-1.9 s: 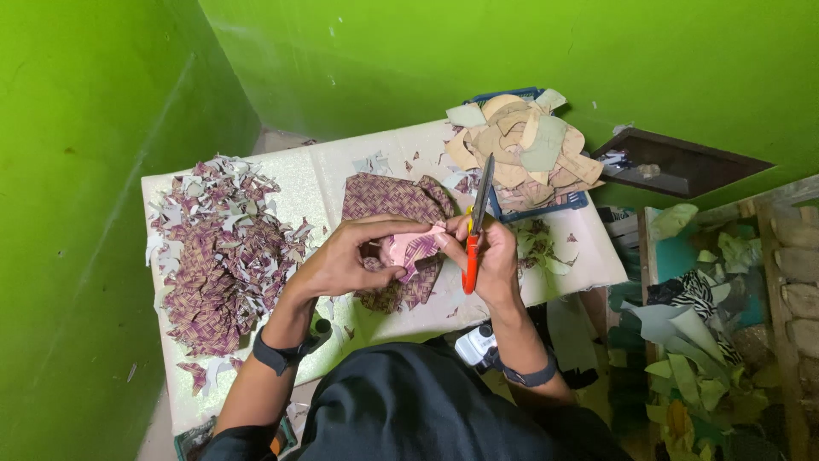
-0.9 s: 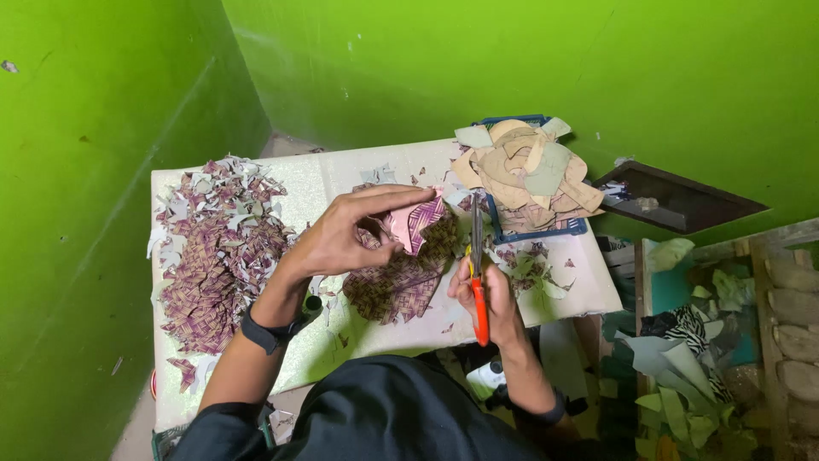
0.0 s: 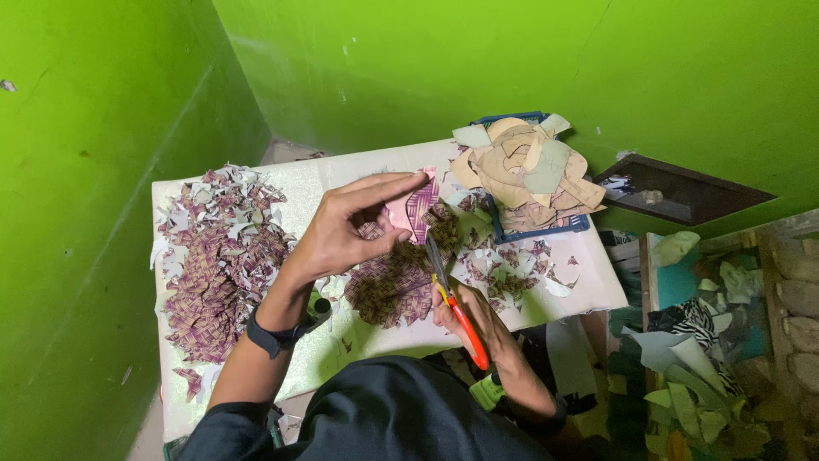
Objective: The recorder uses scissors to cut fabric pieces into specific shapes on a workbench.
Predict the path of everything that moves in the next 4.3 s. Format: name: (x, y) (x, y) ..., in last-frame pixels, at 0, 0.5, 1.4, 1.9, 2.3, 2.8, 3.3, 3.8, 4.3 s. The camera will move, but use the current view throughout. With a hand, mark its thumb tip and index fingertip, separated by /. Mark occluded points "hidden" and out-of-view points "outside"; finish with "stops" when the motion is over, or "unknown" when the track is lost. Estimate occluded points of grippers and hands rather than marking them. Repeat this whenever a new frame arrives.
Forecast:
scissors with orange and yellow handles: (447, 289) (435, 284) (440, 288) (436, 286) (437, 288) (435, 287) (436, 289) (500, 299) (536, 288)
small pink template: (402, 209) (405, 218) (408, 226) (400, 217) (409, 233) (404, 230) (399, 228) (400, 239) (453, 254)
small purple patterned fabric piece: (421, 206) (427, 212) (432, 217) (423, 205) (433, 220) (430, 217) (422, 220) (421, 249) (470, 269)
left hand: (402, 237)/(419, 178) (408, 246)/(426, 187) (412, 253)/(428, 192) (404, 247)/(417, 184) (410, 260)/(428, 198) (408, 261)/(422, 196) (403, 261)/(418, 196) (363, 270)/(433, 231) (413, 286)/(494, 256)
right hand: (441, 309)/(438, 307) (422, 301)/(432, 303) (435, 316)/(439, 309) (439, 319)/(442, 321) (430, 319)/(435, 311) (440, 326)/(439, 317) (435, 324)/(439, 317) (517, 344)/(504, 307) (551, 322)/(528, 285)

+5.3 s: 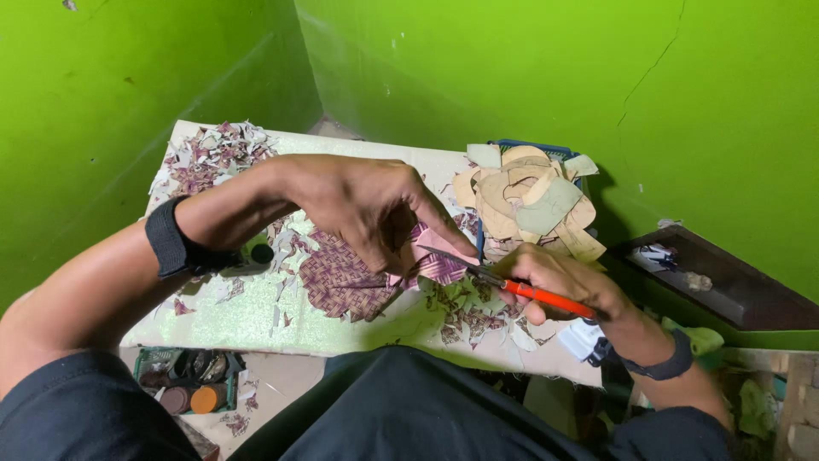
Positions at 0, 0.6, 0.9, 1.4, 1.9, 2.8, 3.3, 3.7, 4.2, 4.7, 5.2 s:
scissors with orange and yellow handles: (502, 282) (504, 268) (488, 265) (442, 279) (422, 282) (417, 269) (412, 268) (410, 270) (413, 265) (439, 243) (456, 227)
small pink template: (427, 243) (449, 236) (388, 176) (380, 195) (366, 191) (367, 204) (379, 208) (378, 211) (380, 212) (385, 220) (388, 237)
small purple patterned fabric piece: (438, 265) (457, 259) (405, 179) (394, 185) (377, 190) (383, 205) (391, 210) (390, 210) (391, 207) (392, 210) (391, 230)
left hand: (374, 274)/(468, 256) (400, 271)/(492, 247) (385, 213)/(427, 159) (385, 206)/(386, 164) (370, 204)/(359, 170) (365, 214)/(357, 205) (375, 219)/(368, 211) (377, 219)/(370, 212) (380, 223)/(377, 215) (391, 227)/(382, 203) (394, 241)/(386, 236)
right hand: (546, 320)/(518, 300) (590, 299)/(508, 284) (507, 287)/(482, 282) (441, 303)/(448, 302) (415, 307)/(434, 303) (405, 300)/(426, 283) (398, 296)/(428, 281) (407, 296)/(423, 290) (409, 289)/(417, 287) (409, 262)/(418, 258) (419, 236)/(434, 234)

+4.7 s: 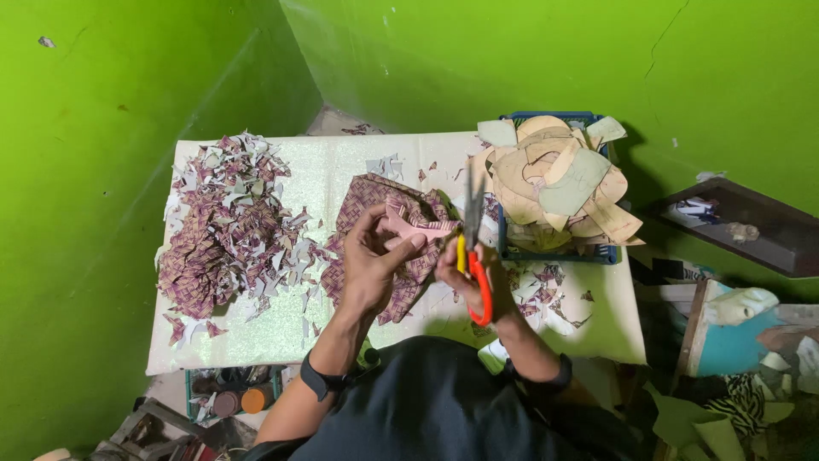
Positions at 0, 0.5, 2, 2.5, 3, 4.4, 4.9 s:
scissors with orange and yellow handles: (470, 246) (486, 225) (276, 285) (185, 238) (207, 224) (385, 267) (443, 258)
small pink template: (409, 230) (414, 244) (223, 305) hidden hidden (358, 273) (415, 273)
small purple patterned fabric piece: (416, 219) (417, 236) (232, 306) hidden hidden hidden hidden
left hand: (417, 237)/(405, 212) (421, 248)/(411, 244) (206, 309)/(208, 308) (128, 287)/(128, 279) (122, 297)/(115, 279) (325, 271)/(321, 252) (359, 253)/(351, 243)
right hand: (440, 272)/(449, 263) (446, 238)/(463, 235) (266, 307)/(274, 299) (186, 264)/(191, 252) (197, 241)/(207, 228) (363, 285)/(378, 280) (426, 278)/(433, 274)

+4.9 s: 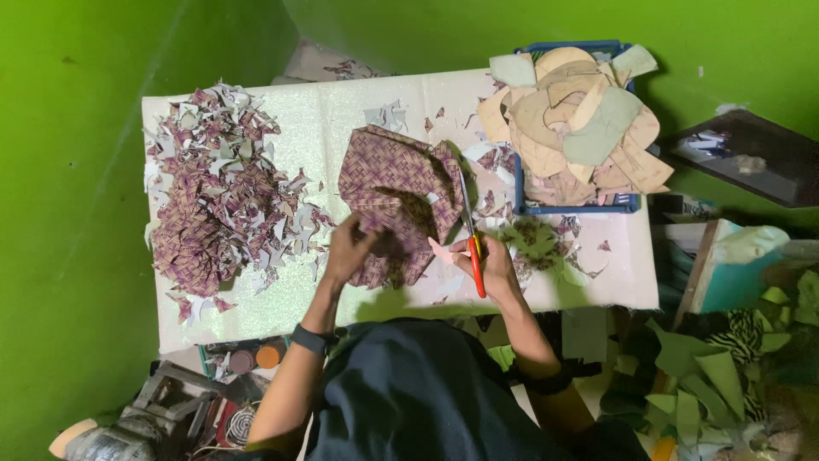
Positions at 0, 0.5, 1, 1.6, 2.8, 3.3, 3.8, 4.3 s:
scissors with orange and yellow handles: (472, 234) (454, 212) (447, 197) (504, 149) (466, 175) (457, 179) (437, 191) (474, 171)
small pink template: (443, 251) (429, 239) (430, 225) (458, 172) (417, 225) (414, 201) (393, 190) (399, 187)
large purple patterned cloth: (399, 202) (405, 198) (399, 191) (408, 182) (393, 177) (398, 176) stops
left hand: (378, 231)/(368, 219) (409, 218)/(407, 213) (395, 191)/(402, 181) (398, 224)/(398, 208) (399, 221)/(400, 200) (410, 216)/(409, 195) (391, 196)/(388, 192) (401, 198)/(398, 196)
right hand: (455, 256)/(461, 252) (436, 245)/(454, 236) (431, 229)/(440, 213) (465, 184)/(484, 172) (432, 211)/(447, 202) (427, 211)/(441, 204) (416, 217)/(427, 209) (419, 195)/(448, 184)

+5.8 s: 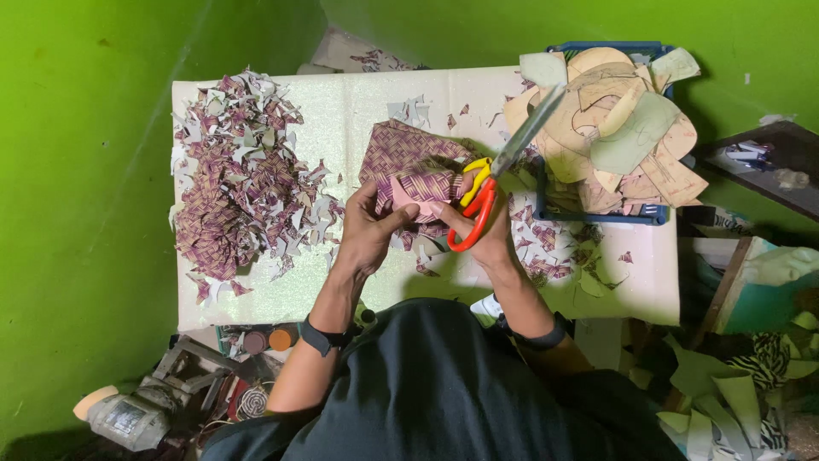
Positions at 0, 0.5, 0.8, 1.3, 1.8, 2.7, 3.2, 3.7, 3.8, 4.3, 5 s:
scissors with orange and yellow handles: (493, 175) (495, 175) (495, 177) (496, 180) (511, 174) (471, 231) (476, 244) (456, 259) (450, 258) (438, 258) (389, 298)
small pink template: (412, 205) (417, 207) (417, 207) (418, 208) (407, 208) (320, 221) (310, 248) (305, 246) (307, 244) (313, 247) (286, 211)
large purple patterned cloth: (413, 173) (413, 174) (413, 175) (413, 174) (409, 175) (336, 208) (327, 228) (309, 220) (309, 218) (316, 220) (294, 196)
left hand: (413, 205)/(410, 185) (416, 205)/(410, 187) (416, 205)/(408, 190) (418, 209)/(414, 191) (410, 210)/(396, 180) (327, 225)/(313, 197) (318, 257)/(309, 227) (307, 251)/(293, 204) (309, 249)/(293, 200) (314, 248)/(306, 202) (290, 216)/(269, 180)
right hand: (435, 208)/(462, 192) (441, 206)/(465, 193) (441, 207)/(468, 191) (444, 208)/(468, 190) (444, 207)/(469, 193) (420, 255)/(437, 246) (391, 248)/(422, 247) (375, 246)/(403, 249) (373, 247)/(401, 250) (352, 253)/(390, 247) (370, 331)/(365, 307)

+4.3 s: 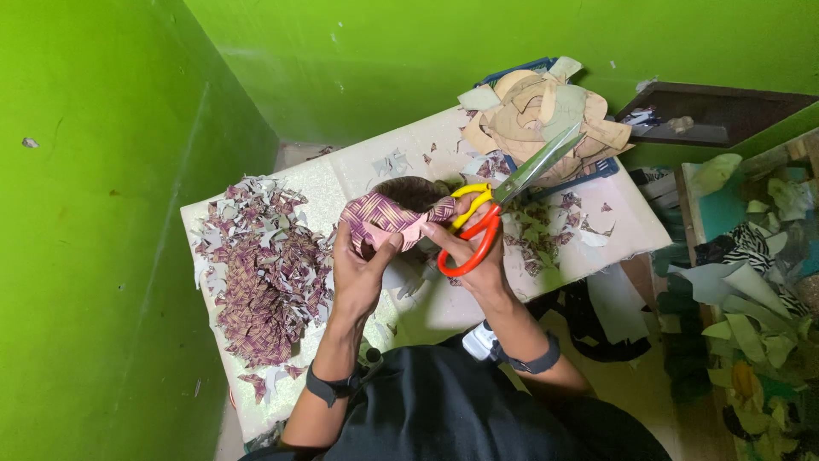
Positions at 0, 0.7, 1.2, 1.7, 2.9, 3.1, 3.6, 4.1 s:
scissors with orange and yellow handles: (494, 202) (464, 258) (434, 271) (424, 262) (429, 265) (434, 268) stops
small pink template: (397, 236) (370, 214) (383, 217) (388, 222) (391, 220) (389, 222) (387, 229) (390, 230)
large purple patterned cloth: (394, 214) (374, 201) (382, 203) (383, 204) stops
left hand: (398, 237)/(380, 207) (376, 216)/(352, 197) (386, 219)/(362, 206) (390, 223)/(368, 217) (390, 224)/(363, 209) (384, 224)/(358, 209) (384, 229)/(363, 208) (387, 231)/(365, 209)
right hand: (428, 228)/(456, 210) (464, 282)/(444, 282) (439, 280)/(424, 296) (432, 277)/(410, 291) (438, 281)/(426, 306) (439, 283)/(436, 310) (455, 285)/(442, 311) (455, 284)/(441, 310)

